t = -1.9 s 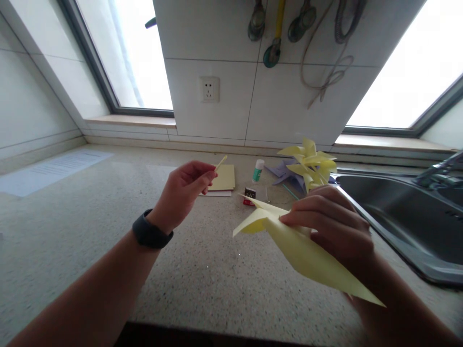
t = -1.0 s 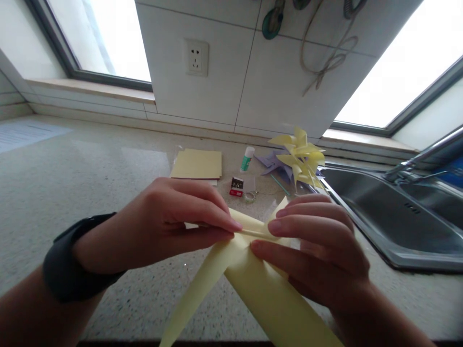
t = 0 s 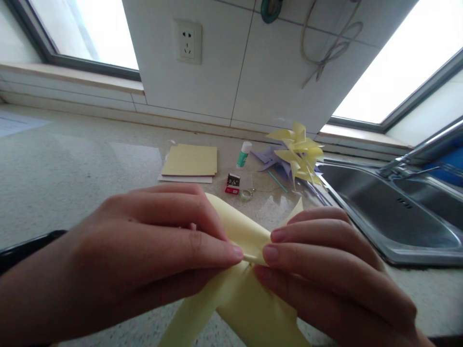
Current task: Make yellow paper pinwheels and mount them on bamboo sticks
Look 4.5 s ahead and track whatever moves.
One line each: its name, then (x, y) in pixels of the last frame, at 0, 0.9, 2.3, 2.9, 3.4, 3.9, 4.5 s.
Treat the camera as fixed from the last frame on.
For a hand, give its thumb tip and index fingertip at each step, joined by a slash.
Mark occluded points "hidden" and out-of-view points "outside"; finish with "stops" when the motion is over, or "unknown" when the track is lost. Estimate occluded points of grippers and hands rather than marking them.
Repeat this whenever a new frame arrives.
yellow paper pinwheel: (246, 278) (244, 273) (244, 269) (244, 268) (247, 271) (247, 271) (246, 268)
thin pale yellow stick: (246, 257) (246, 253) (244, 247) (243, 246) (244, 247) (245, 250) (245, 246)
left hand: (221, 279)/(244, 272) (222, 275)/(248, 265) (220, 259)/(241, 257) (219, 259)/(239, 258) (218, 261)/(237, 262) (224, 272)/(243, 258) (219, 264)/(245, 257)

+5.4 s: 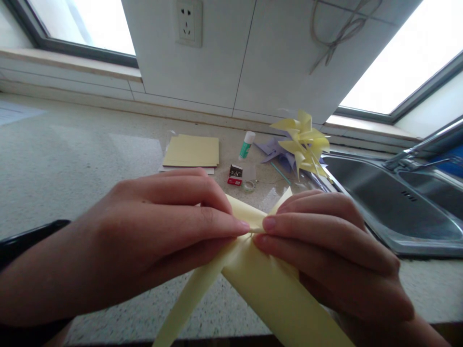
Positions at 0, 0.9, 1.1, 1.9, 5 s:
yellow paper pinwheel: (250, 251) (250, 252) (250, 252) (251, 256) (252, 282)
left hand: (229, 245)/(257, 240) (227, 244)/(252, 238) (227, 242)/(251, 240) (229, 244)/(249, 244) unknown
right hand: (266, 258)/(256, 243) (268, 261)/(253, 248) (272, 264)/(253, 250) (272, 261)/(263, 252) (271, 266)/(258, 276)

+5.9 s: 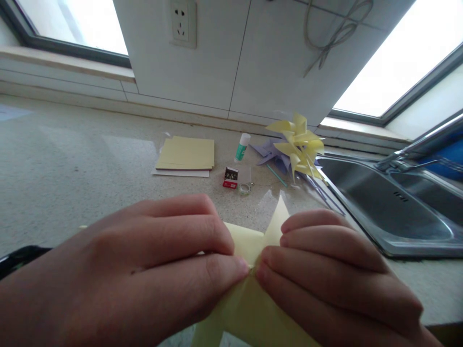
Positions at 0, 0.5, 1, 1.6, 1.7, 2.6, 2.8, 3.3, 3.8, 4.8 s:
yellow paper pinwheel: (250, 287) (250, 284) (251, 282) (250, 259) (249, 250) (241, 233) (242, 236) (242, 238) stops
thin pale yellow stick: (250, 267) (251, 266) (248, 255) (245, 242) (241, 234) (236, 223) (239, 227) (239, 231) (240, 228) (243, 230)
left hand: (225, 277)/(248, 289) (222, 272)/(248, 283) (225, 270)/(250, 280) (232, 247)/(246, 248) (229, 240)/(238, 237) (229, 232)/(228, 232) (230, 235)/(228, 234) (231, 238)/(229, 237) (233, 235)/(230, 235) (234, 242)/(237, 238)
right hand: (279, 273)/(255, 282) (275, 293)/(250, 297) unknown

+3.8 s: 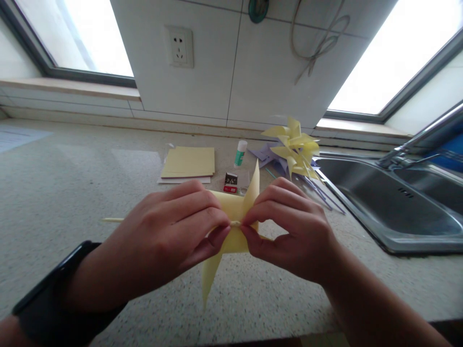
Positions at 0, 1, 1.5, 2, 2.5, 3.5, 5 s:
yellow paper pinwheel: (235, 232) (236, 233) (235, 221) (236, 227) (240, 220) (235, 176) (251, 148)
thin pale yellow stick: (232, 224) (235, 225) (231, 212) (230, 216) (228, 207) hidden (218, 195)
left hand: (226, 230)/(223, 230) (227, 236)/(229, 232) (221, 223)/(222, 221) (220, 224)/(224, 223) (216, 221)/(230, 212) (213, 196)/(212, 194) (221, 208)/(223, 204)
right hand: (245, 224)/(249, 228) (247, 223)/(248, 230) (250, 213)/(249, 213) (252, 222)/(245, 216) (258, 208)/(253, 210) (265, 184)/(255, 179) (278, 163)/(273, 169)

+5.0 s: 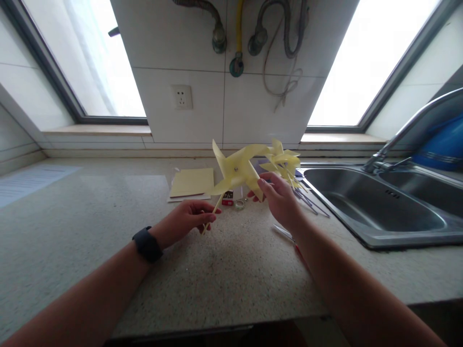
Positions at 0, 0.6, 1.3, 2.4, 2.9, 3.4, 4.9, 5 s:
yellow paper pinwheel: (237, 170) (243, 176) (236, 164) (206, 155) (219, 151) (228, 144) (286, 161) (285, 162)
thin pale yellow stick: (216, 207) (220, 209) (215, 204) (215, 194) (228, 190) (242, 180) hidden hidden
left hand: (218, 217)/(220, 214) (220, 223)/(221, 220) (217, 216)/(219, 215) (221, 206)/(219, 209) (223, 212)/(224, 212) (223, 214)/(223, 218) (224, 219)/(223, 223) (224, 219)/(223, 223)
right hand: (256, 179)/(255, 183) (290, 167)/(290, 157) (257, 186)/(255, 196) (218, 222)/(219, 224) (231, 207)/(232, 211) (248, 193)/(246, 195) (290, 181)/(294, 178) (290, 181)/(294, 178)

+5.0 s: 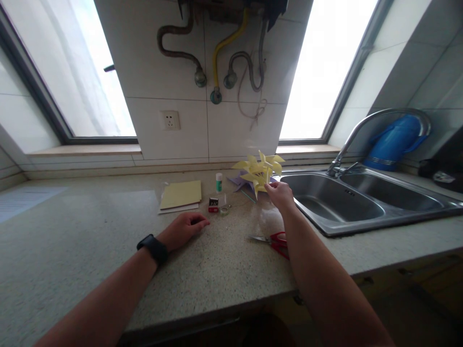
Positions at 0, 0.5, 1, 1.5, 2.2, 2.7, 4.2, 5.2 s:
left hand: (209, 222)/(209, 227) (209, 223)/(209, 227) (209, 223)/(209, 227) (209, 223)/(209, 227) (210, 224)/(209, 229) (211, 224)/(209, 229) (208, 223)/(208, 228) (188, 287)/(188, 256)
right hand: (265, 187)/(269, 184) (270, 187)/(273, 185) (266, 189)/(270, 186) (267, 190)/(271, 187) (249, 193)/(251, 181) (250, 191)/(255, 182) unknown

